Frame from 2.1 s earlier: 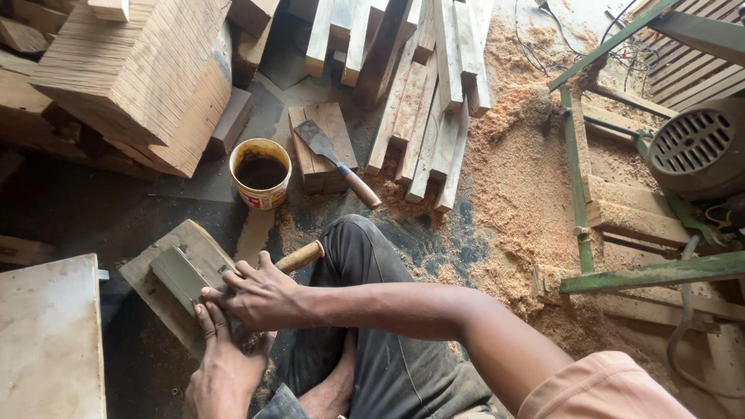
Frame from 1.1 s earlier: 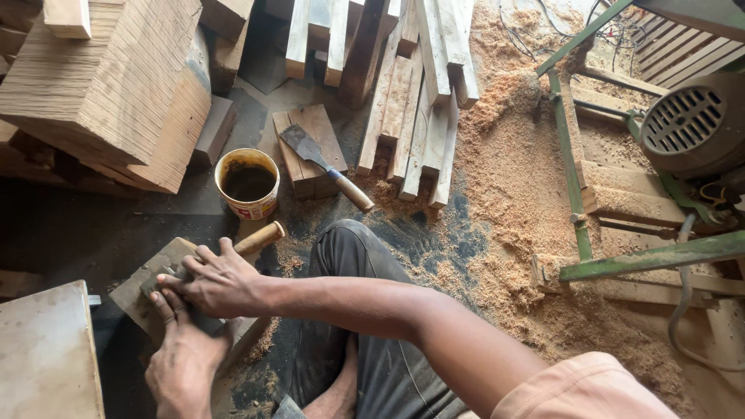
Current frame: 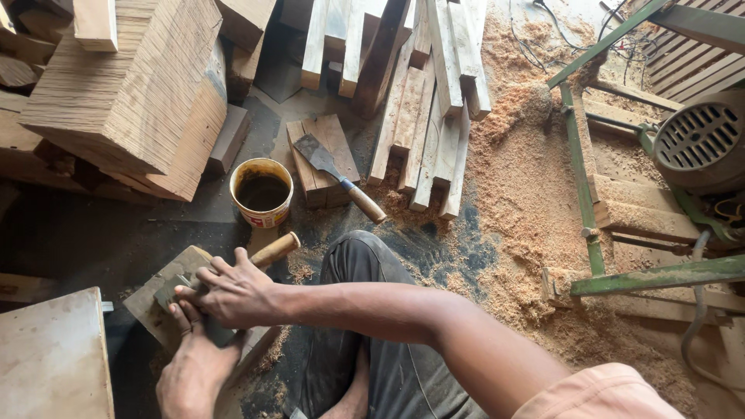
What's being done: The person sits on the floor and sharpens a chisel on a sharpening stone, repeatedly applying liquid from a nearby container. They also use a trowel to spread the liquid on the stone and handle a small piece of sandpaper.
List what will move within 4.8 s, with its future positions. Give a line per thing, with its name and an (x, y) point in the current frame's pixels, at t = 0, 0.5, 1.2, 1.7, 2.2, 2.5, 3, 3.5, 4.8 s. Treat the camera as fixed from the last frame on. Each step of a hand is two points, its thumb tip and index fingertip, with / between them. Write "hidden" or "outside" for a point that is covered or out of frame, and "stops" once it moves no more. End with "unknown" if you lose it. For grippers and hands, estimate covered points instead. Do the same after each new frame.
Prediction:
wide chisel with plain wooden handle: (253, 262) (252, 264) (284, 301) (251, 290) (255, 270) (247, 306) (254, 289) (285, 301) (293, 297)
left hand: (253, 325)/(167, 298) (256, 328)/(174, 300) (281, 360)/(202, 335) (260, 357)/(177, 333) (293, 317)/(229, 304) (300, 333)/(234, 318) (282, 336)/(216, 315) (287, 353)/(199, 342) (290, 365)/(216, 335)
right hand: (210, 309)/(177, 287) (206, 309)/(179, 291) (239, 354)/(212, 330) (221, 323)/(205, 325) (248, 295)/(215, 283) (241, 301)/(238, 295) (245, 305)/(208, 288) (264, 343)/(231, 329) (255, 346)/(223, 326)

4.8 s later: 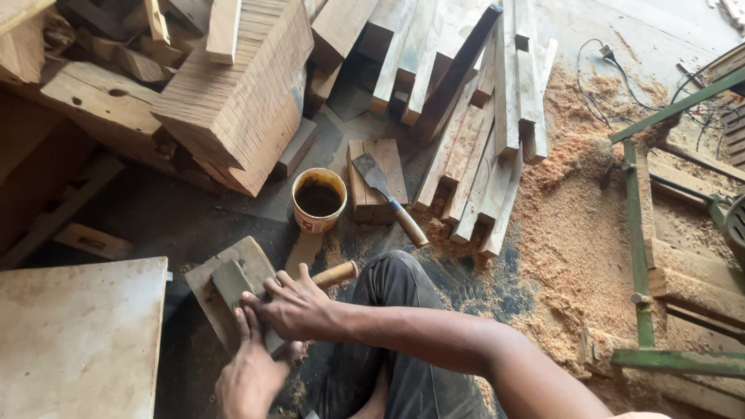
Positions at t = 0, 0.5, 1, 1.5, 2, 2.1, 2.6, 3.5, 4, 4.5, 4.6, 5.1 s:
wide chisel with plain wooden handle: (310, 283) (296, 266) (315, 303) (304, 308) (317, 313) (310, 304) (311, 296) (310, 309) (298, 301) (320, 317) (327, 322) (298, 290)
left hand: (297, 344)/(237, 303) (294, 333)/(233, 294) (310, 377)/(256, 345) (311, 361)/(262, 342) (315, 359)/(264, 343) (314, 360)/(264, 340) (317, 345)/(300, 336) (305, 344)/(259, 324) (274, 339)/(240, 315) (310, 364)/(265, 335) (317, 368)/(271, 339) (271, 328)/(244, 300)
right hand: (269, 320)/(245, 296) (256, 307)/(232, 285) (281, 345)/(253, 326) (268, 329)/(270, 301) (279, 315)/(287, 318) (279, 293)/(287, 306) (316, 310)/(279, 281) (348, 318)/(316, 300) (326, 302)/(297, 287) (353, 312)/(327, 303) (358, 318)/(330, 307) (318, 295)/(294, 287)

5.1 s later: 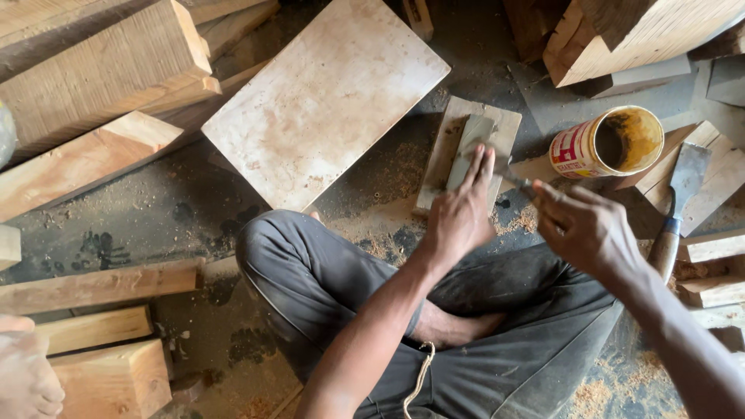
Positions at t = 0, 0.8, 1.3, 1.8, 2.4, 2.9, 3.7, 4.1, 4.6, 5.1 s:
wide chisel with plain wooden handle: (529, 187) (533, 206) (524, 169) (522, 182) (523, 200) (515, 230) (506, 202) (517, 208) (524, 182) (524, 179)
left hand: (469, 190)/(483, 151) (466, 207)/(488, 164) (468, 172)/(482, 130) (474, 192)/(483, 139) (475, 212)/(481, 161) (469, 252)/(468, 193) (479, 222)/(457, 158) (479, 226)/(470, 157) (488, 211)/(473, 135) (493, 196)/(474, 129)
right hand: (542, 208)/(537, 181) (547, 230)/(541, 202) (539, 194)/(535, 163) (539, 211)/(534, 178) (539, 226)/(531, 200) (529, 258)/(520, 231) (532, 200)/(513, 219) (479, 205)/(477, 172) (475, 174)/(475, 141) (476, 160)/(474, 137)

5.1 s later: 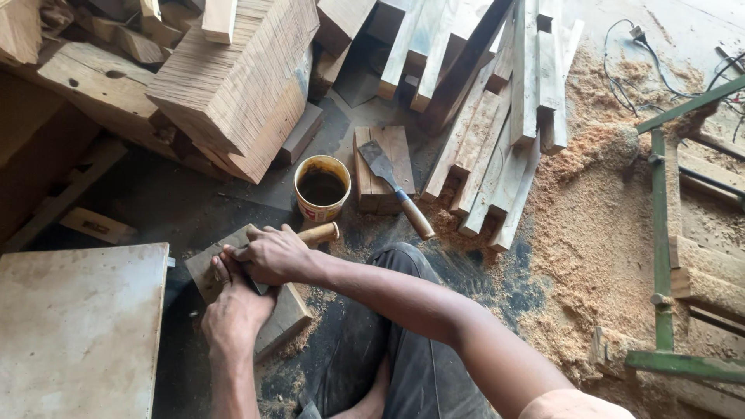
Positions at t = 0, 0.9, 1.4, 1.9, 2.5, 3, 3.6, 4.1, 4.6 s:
wide chisel with plain wooden handle: (291, 241) (269, 232) (302, 257) (307, 245) (290, 204) (307, 242) (279, 222) (316, 252) (285, 288)
left hand: (281, 276)/(218, 248) (272, 286)/(214, 267) (301, 297)/(251, 282) (307, 284)/(263, 276) (287, 244)/(240, 230) (312, 282)/(244, 267) (276, 268)/(209, 242) (315, 297)/(251, 258) (211, 338)/(191, 325)
right hand: (243, 266)/(225, 252) (233, 265)/(215, 254) (269, 280)/(240, 258) (275, 265)/(252, 251) (258, 225)/(238, 210) (285, 268)/(264, 261) (255, 250)/(240, 234) (281, 282)/(256, 258) (265, 298)/(242, 288)

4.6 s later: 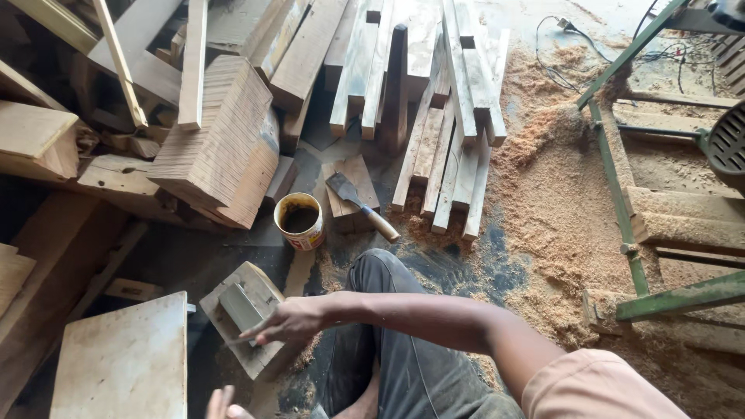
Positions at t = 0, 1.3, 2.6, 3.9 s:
wide chisel with plain wooden handle: (285, 331) (290, 368) stops
left hand: (229, 391)/(213, 383) (250, 360)/(226, 357) (245, 358)/(221, 353) (241, 356)/(218, 353)
right hand: (267, 342)/(247, 338) (264, 353)/(251, 369) (264, 354)/(261, 377) (264, 357)/(253, 367)

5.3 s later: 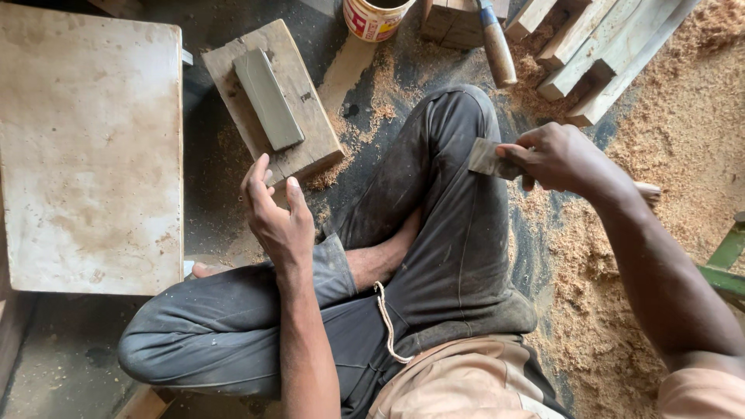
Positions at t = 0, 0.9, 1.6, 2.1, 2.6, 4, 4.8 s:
wide chisel with plain wooden handle: (556, 175) (537, 180) (360, 210) (122, 165) (132, 187) stops
wide chisel with blue-banded wooden handle: (485, 12) (485, 12) (485, 12) (485, 12) (485, 12) (435, 9) (411, 59)
left hand: (291, 180)/(264, 156) (299, 184)/(271, 160) (378, 213)/(369, 210) (394, 205)/(389, 178) (401, 219)/(385, 166) (395, 236)/(373, 177) (289, 135)/(270, 115)
right hand: (507, 153)/(511, 168) (500, 191)/(491, 168) (353, 168)/(352, 173) (111, 121)/(113, 137) (351, 67)/(354, 43) (473, 29)/(474, 22) (438, 79)/(410, 97)

